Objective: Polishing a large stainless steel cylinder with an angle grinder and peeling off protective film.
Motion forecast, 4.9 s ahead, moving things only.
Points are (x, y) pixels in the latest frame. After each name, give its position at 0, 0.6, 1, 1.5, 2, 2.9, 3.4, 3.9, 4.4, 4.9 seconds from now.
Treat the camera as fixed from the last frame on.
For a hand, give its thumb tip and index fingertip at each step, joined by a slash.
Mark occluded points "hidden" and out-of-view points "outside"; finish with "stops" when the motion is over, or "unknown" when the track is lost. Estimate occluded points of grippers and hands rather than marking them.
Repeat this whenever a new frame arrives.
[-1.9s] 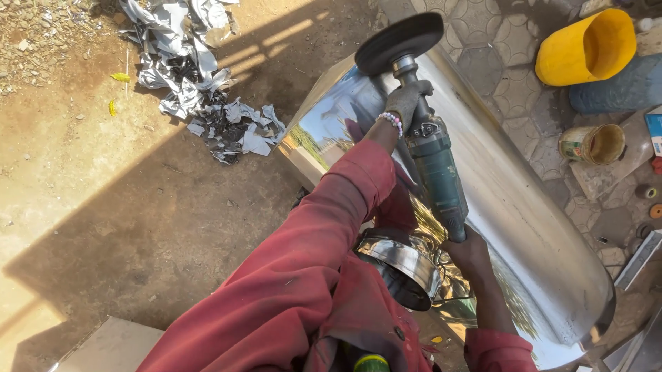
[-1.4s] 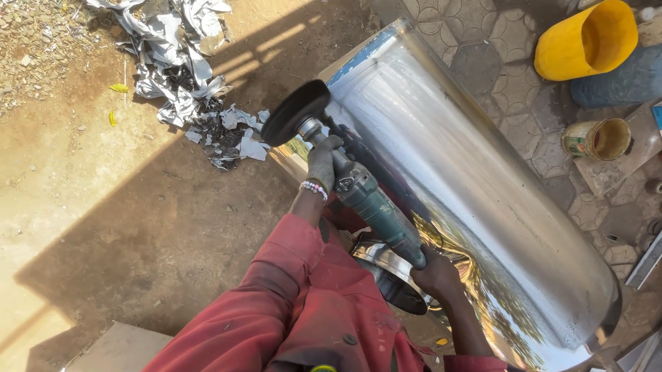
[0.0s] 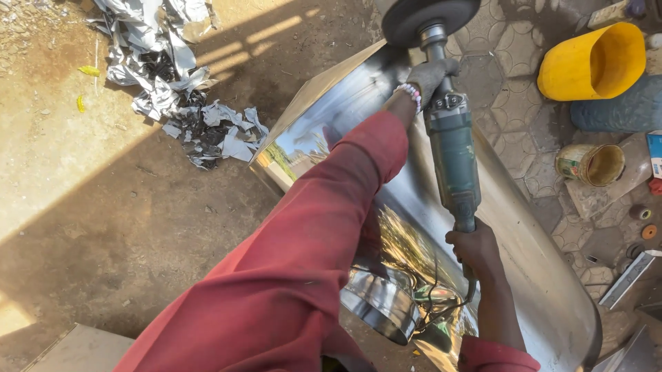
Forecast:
teal angle grinder with black polishing wheel: (447, 116) (453, 99) (396, 157) (460, 90) (359, 204) (365, 185) (418, 151) (358, 207) (351, 179) (319, 186)
left hand: (458, 72)/(451, 76) (465, 61)/(457, 65) (404, 103)/(393, 107) (465, 52)/(457, 57) (360, 152)/(351, 152) (366, 141)/(354, 137) (423, 102)/(416, 104) (353, 165)/(346, 158) (359, 133)/(347, 126) (319, 147)/(311, 145)
right hand: (449, 239)/(455, 235) (457, 220)/(463, 216) (444, 287)/(444, 266) (466, 211)/(474, 209) (410, 323)/(418, 296) (417, 304)/(417, 278) (438, 273)/(441, 266) (410, 317)/(412, 294) (378, 291)/(392, 262) (365, 295)/(376, 264)

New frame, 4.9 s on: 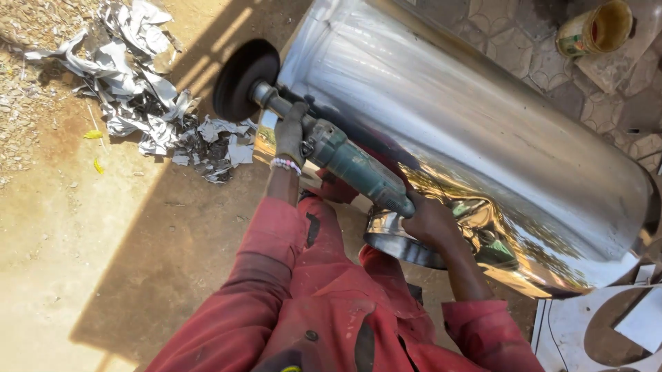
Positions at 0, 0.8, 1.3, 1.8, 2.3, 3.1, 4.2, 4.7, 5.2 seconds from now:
teal angle grinder with black polishing wheel: (324, 143) (390, 104) (356, 141) (404, 58) (408, 33) (403, 91) (379, 127) (431, 16) (365, 135)
left hand: (310, 106)/(303, 111) (388, 57)/(372, 63) (341, 99)/(329, 105) (395, 11)/(391, 18) outside (387, 49)/(384, 56) (362, 86)/(351, 88) outside (348, 94)/(346, 99)
right hand: (401, 224)/(403, 196) (459, 200)/(468, 167) (435, 217)/(440, 185) (465, 166)/(464, 152) (472, 144)/(475, 135) (497, 181)/(488, 165) (475, 206)/(458, 188) (490, 126)/(493, 115) (460, 203)/(443, 184)

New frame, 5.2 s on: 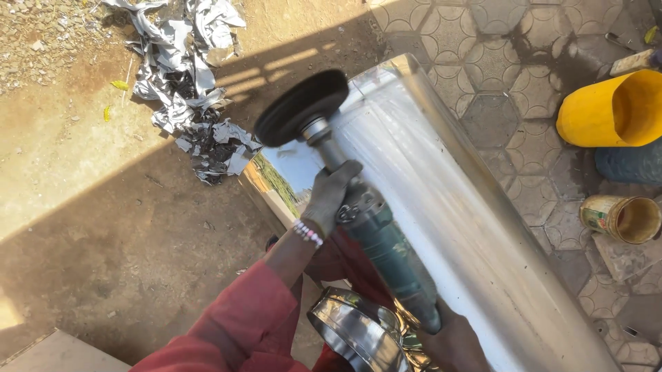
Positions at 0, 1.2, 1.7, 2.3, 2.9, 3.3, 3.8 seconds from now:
teal angle grinder with black polishing wheel: (362, 211) (352, 210) (469, 128) (365, 214) (392, 180) (463, 114) (463, 123)
left hand: (361, 166)/(358, 168) (347, 169)/(345, 170) (474, 97)/(459, 106) (364, 173)/(359, 172) (398, 135)/(389, 141) (467, 84)/(466, 92) (470, 85)/(461, 94)
right hand: (426, 330)/(419, 298) (412, 324)/(407, 304) (475, 264)/(483, 255) (408, 336)/(409, 310) (429, 313)/(427, 304) (478, 244)/(484, 235) (486, 255)/(494, 251)

